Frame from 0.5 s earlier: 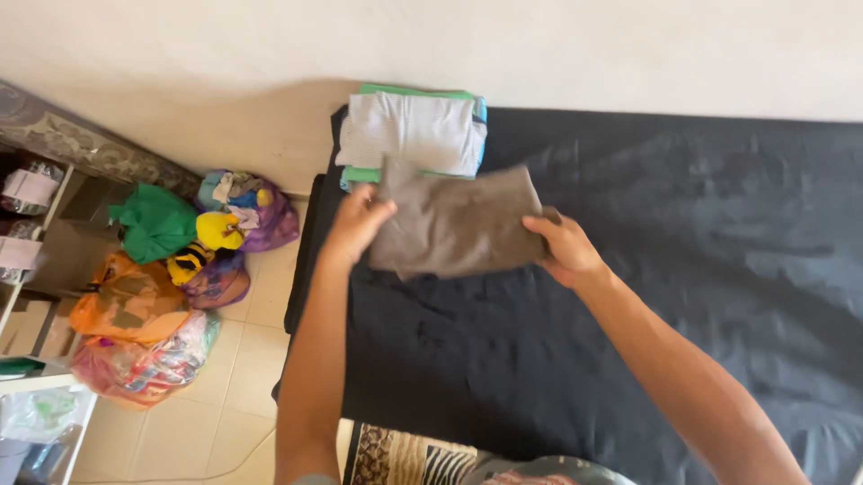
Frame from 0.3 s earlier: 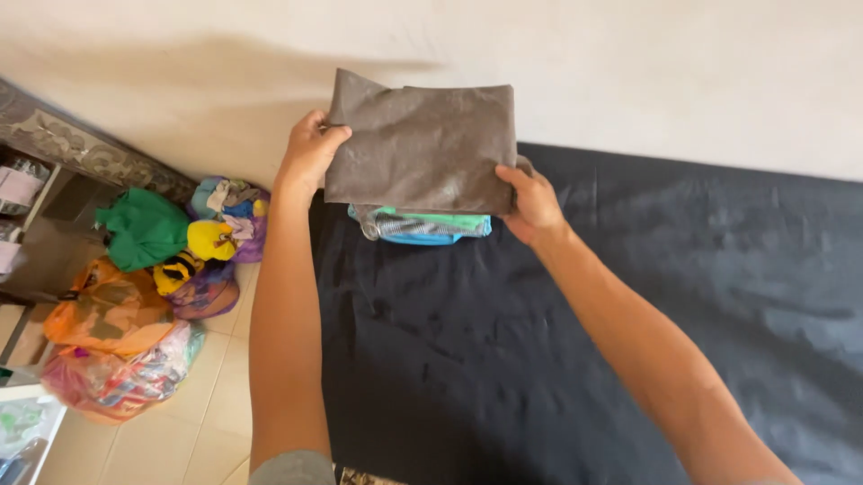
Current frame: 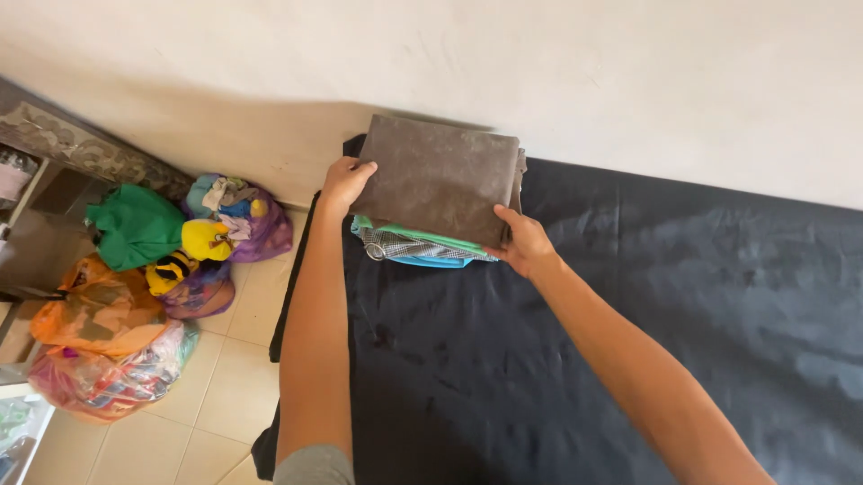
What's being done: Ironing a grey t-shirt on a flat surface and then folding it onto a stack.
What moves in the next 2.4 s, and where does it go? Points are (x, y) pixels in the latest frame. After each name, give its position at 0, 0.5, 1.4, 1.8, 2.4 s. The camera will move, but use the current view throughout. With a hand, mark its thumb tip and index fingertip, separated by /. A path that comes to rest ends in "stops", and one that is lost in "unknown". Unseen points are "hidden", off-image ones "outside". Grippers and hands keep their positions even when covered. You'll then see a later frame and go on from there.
left hand: (374, 168)/(366, 171) (383, 163)/(345, 136) (428, 182)/(400, 144) stops
right hand: (499, 208)/(493, 207) (480, 194)/(508, 160) (433, 153)/(438, 134) (428, 151)/(436, 134) (442, 190)/(463, 156)

